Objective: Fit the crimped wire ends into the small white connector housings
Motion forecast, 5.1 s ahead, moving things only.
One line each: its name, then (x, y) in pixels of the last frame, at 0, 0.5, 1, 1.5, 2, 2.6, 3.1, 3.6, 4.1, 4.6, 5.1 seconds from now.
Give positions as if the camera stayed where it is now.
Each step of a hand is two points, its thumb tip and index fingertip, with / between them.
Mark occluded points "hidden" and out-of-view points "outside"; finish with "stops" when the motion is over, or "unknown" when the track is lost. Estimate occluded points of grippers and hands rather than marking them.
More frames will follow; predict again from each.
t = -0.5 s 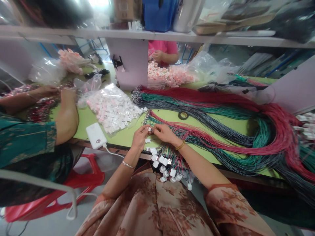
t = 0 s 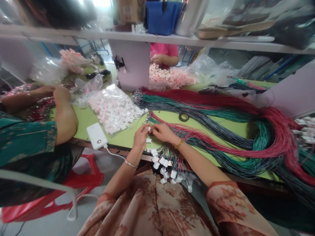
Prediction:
small white connector housing: (149, 128) (149, 130) (150, 130) (150, 130) (151, 130) (149, 130) (152, 131) (149, 135) (147, 133) (149, 133) (151, 132)
black tape roll: (184, 117) (184, 117) (184, 117) (184, 117) (184, 117) (184, 117) (184, 117) (172, 125) (158, 134) (161, 136) (161, 134)
red crimped wire: hidden hidden hidden (172, 123) (163, 123) (168, 136) (168, 138) hidden hidden hidden hidden
left hand: (150, 127)/(149, 126) (150, 128)/(150, 127) (150, 128)/(151, 127) (150, 128)/(151, 128) (150, 129)/(151, 127) (149, 128)/(149, 128) (153, 129)/(152, 129) (156, 133)/(153, 135) (156, 131)/(152, 132) (157, 131)/(154, 135) (159, 132)/(156, 134)
right hand: (152, 130)/(154, 134) (158, 118)/(159, 120) (160, 117)/(161, 120) (167, 114)/(167, 116) (150, 113)/(152, 115) (156, 132)/(157, 131) (155, 133)/(157, 134) (179, 118)/(179, 118) (162, 135)/(163, 138) (160, 141)/(163, 143) (165, 128)/(166, 129)

